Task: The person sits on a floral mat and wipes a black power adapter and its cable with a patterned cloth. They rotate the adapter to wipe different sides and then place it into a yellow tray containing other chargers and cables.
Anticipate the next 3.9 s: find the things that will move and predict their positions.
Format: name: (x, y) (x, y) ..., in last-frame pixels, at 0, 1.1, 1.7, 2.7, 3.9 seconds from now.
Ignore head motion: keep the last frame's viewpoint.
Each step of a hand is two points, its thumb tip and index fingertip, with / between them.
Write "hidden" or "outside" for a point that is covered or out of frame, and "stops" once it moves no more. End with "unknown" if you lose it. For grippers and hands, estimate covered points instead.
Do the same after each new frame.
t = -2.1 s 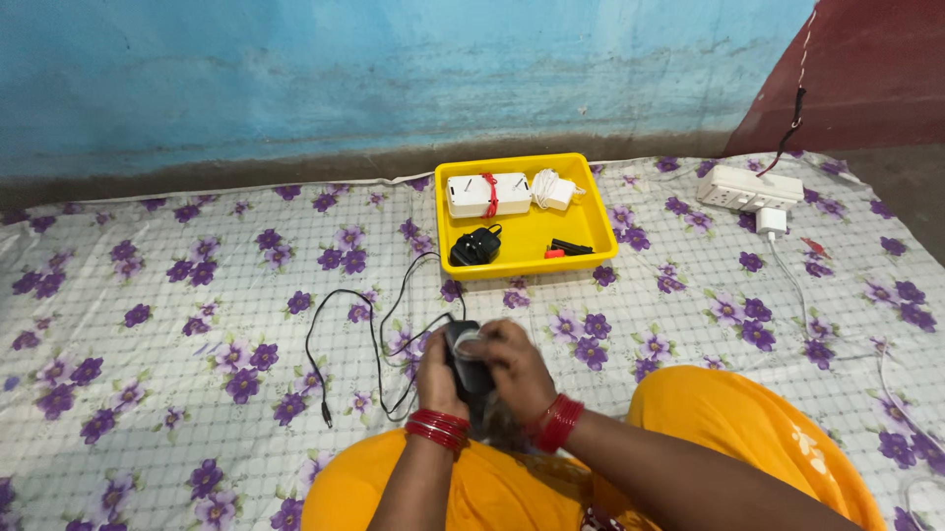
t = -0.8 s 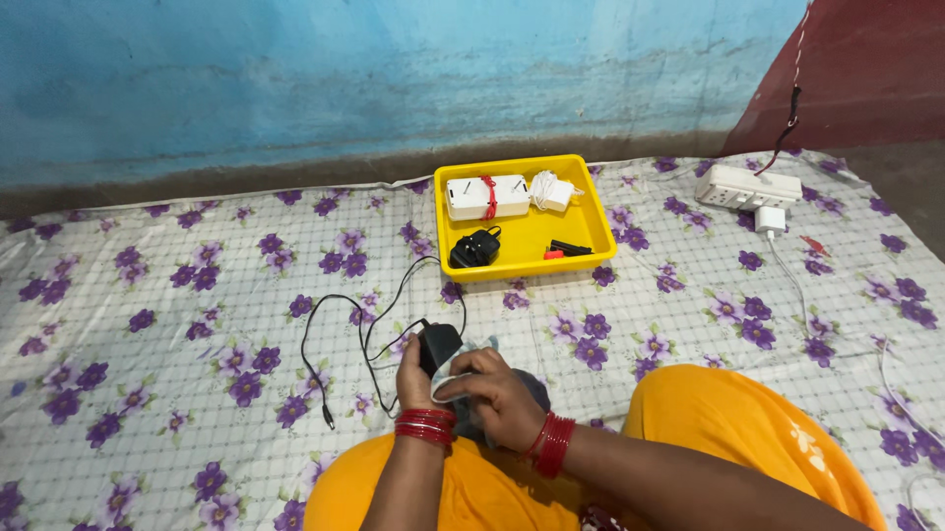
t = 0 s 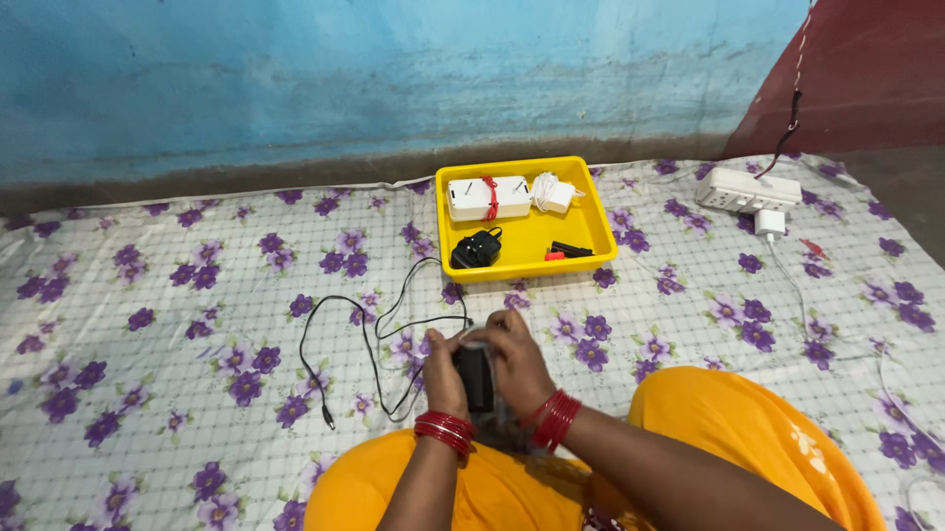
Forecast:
black power adapter with cable: (474, 378) (480, 371) (487, 376) (458, 375) (440, 354)
grey patterned cloth: (503, 417) (511, 398) (517, 416) (492, 419) (478, 394)
left hand: (427, 330)/(470, 335) (466, 332)/(462, 334) (461, 336)/(476, 334) (415, 335)/(451, 331) (402, 328)/(423, 325)
right hand: (494, 354)/(470, 342) (499, 342)/(487, 324) (501, 341)/(484, 327) (485, 375)/(458, 365) (478, 362)/(463, 338)

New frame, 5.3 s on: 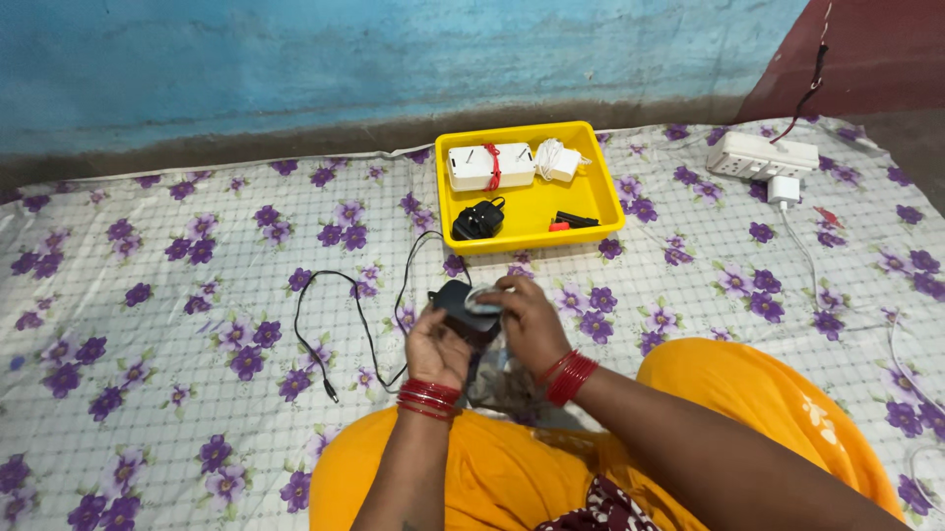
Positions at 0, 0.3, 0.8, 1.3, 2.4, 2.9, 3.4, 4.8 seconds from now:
black power adapter with cable: (464, 308) (462, 303) (474, 314) (500, 323) (503, 326) (489, 314) stops
grey patterned cloth: (499, 376) (493, 374) (505, 378) (522, 371) (530, 358) (520, 363) (514, 363) (512, 370)
left hand: (440, 309)/(448, 290) (467, 315)/(442, 283) (468, 316)/(448, 287) (500, 325)/(481, 285) (511, 335)/(499, 303) (502, 329)/(479, 293) (501, 330)/(473, 297) (481, 318)/(466, 283)
right hand: (506, 314)/(477, 300) (509, 328)/(477, 302) (504, 324)/(475, 300) (513, 285)/(512, 273) (514, 284)/(519, 269) (507, 289)/(501, 285) (506, 302)/(505, 286) (492, 314)/(484, 281)

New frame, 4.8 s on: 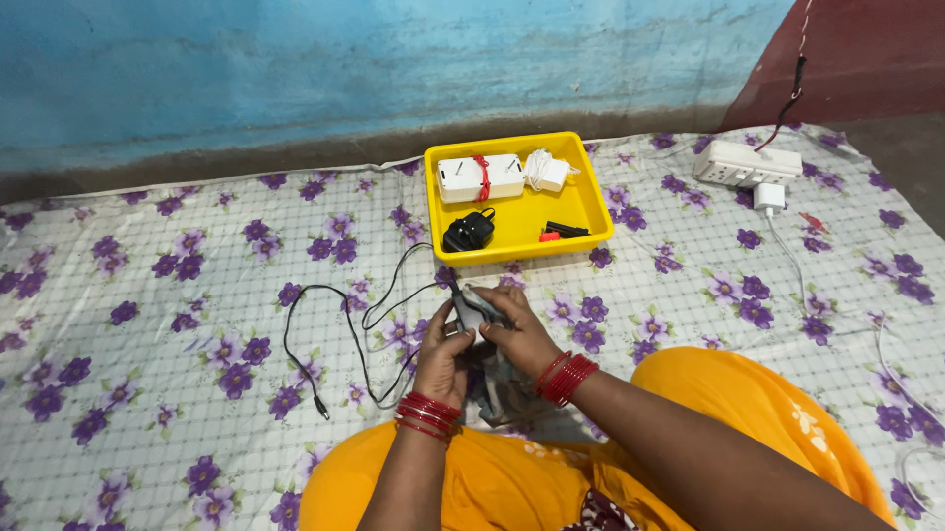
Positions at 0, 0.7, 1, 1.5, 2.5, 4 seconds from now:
black power adapter with cable: (472, 324) (466, 322) (487, 328) (475, 329) (488, 330) (438, 328)
grey patterned cloth: (503, 383) (500, 386) (509, 380) (496, 379) (516, 378) (504, 363)
left hand: (471, 331)/(455, 296) (481, 347)/(447, 303) (491, 351)/(469, 306) (477, 345)/(458, 305) (482, 350)/(476, 315) (428, 313)/(437, 319)
right hand: (482, 327)/(474, 294) (503, 339)/(474, 322) (505, 314)/(493, 286) (502, 330)/(476, 308) (513, 292)/(503, 280) (502, 303)/(497, 293)

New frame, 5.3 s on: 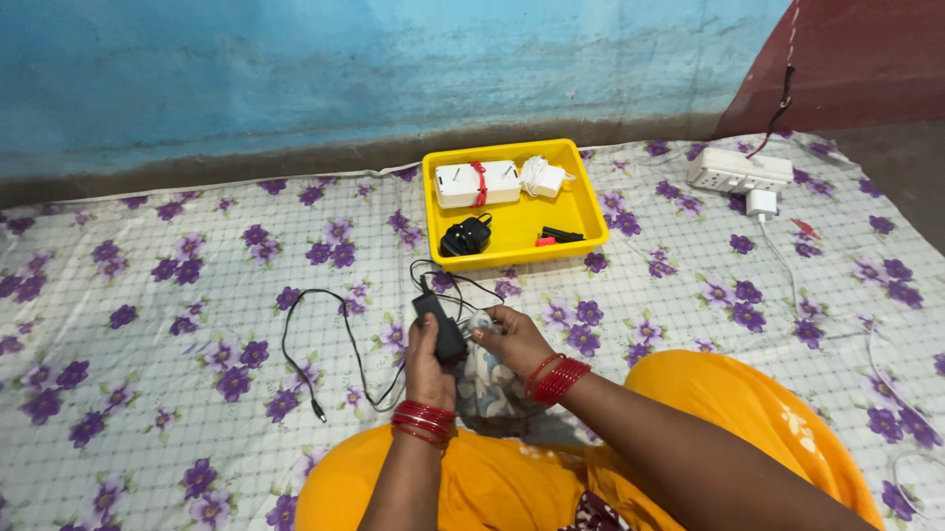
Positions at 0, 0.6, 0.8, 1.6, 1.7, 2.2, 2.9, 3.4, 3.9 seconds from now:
black power adapter with cable: (442, 327) (449, 326) (453, 329) (469, 341) (461, 341) (383, 342) (442, 350) stops
grey patterned cloth: (490, 381) (497, 384) (500, 368) (514, 362) (514, 359) (521, 347) (512, 385) (508, 393) (507, 394)
left hand: (427, 316)/(437, 311) (430, 314)/(445, 312) (435, 317)/(445, 308) (464, 331)/(464, 305) (452, 327)/(452, 303) (338, 337)/(388, 304) (448, 364)/(469, 310) (463, 362)/(462, 318) (457, 357)/(455, 322)
right hand: (472, 332)/(471, 320) (480, 318)/(480, 322) (505, 290)/(506, 297) (512, 300)/(497, 279) (519, 291)/(509, 269) (540, 281)/(535, 263) (491, 329)/(474, 318) (483, 343)/(468, 326) (484, 348)/(478, 334)

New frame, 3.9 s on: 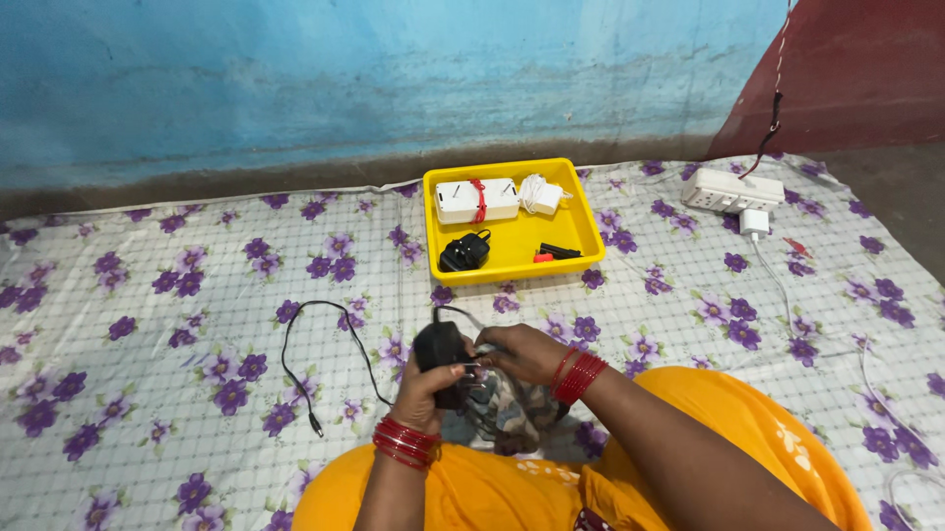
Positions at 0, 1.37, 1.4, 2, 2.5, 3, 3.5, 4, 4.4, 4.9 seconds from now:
black power adapter with cable: (443, 360) (453, 362) (456, 362) (408, 354) (318, 359) (386, 353) (441, 368) (297, 371) (273, 384) (382, 355)
grey patterned cloth: (506, 409) (533, 390) (533, 393) (538, 376) (568, 344) (553, 360) (539, 389) (574, 355) (612, 345) (583, 370)
left hand: (457, 370)/(455, 336) (462, 366)/(470, 324) (469, 369)/(479, 326) (402, 348)/(418, 329) (288, 362)/(314, 328) (396, 345)/(390, 316) (437, 362)/(455, 342) (266, 376)/(292, 340) (232, 395)/(255, 361) (362, 341)/(390, 325)
right hand: (483, 362)/(478, 348) (502, 335)/(503, 320) (497, 340)/(497, 324) (511, 330)/(508, 313) (577, 283)/(580, 270) (547, 294)/(551, 280) (495, 345)/(494, 328) (575, 288)/(578, 276) (644, 293)/(639, 283) (575, 316)/(566, 303)

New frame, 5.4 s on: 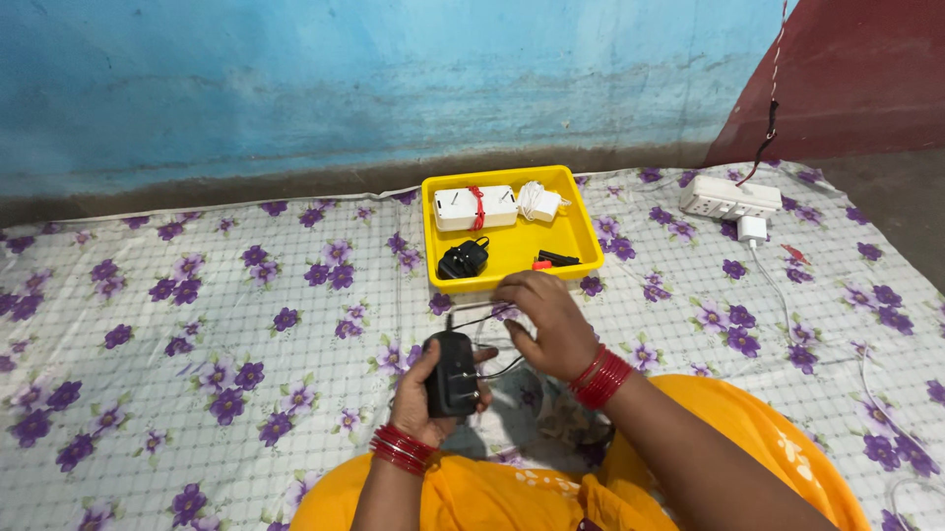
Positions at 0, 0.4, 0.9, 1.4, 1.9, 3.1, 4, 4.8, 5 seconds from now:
black power adapter with cable: (450, 375) (465, 366) (448, 341) (436, 345) (486, 377) (489, 385) (496, 379) (454, 349) (458, 350)
left hand: (428, 339)/(467, 344) (413, 335)/(481, 343) (460, 350)/(438, 334) (442, 353)/(417, 327) (475, 381)/(483, 337) (488, 377)/(496, 342) (496, 374)/(496, 345) (448, 342)/(447, 333) (449, 346)/(449, 331)
right hand: (512, 329)/(500, 300) (501, 347)/(478, 328) (488, 366)/(484, 365) (544, 362)/(541, 360) (510, 340)/(508, 332) (506, 343)/(504, 340) (511, 322)/(501, 320) (484, 355)/(475, 343) (488, 354)/(477, 344)

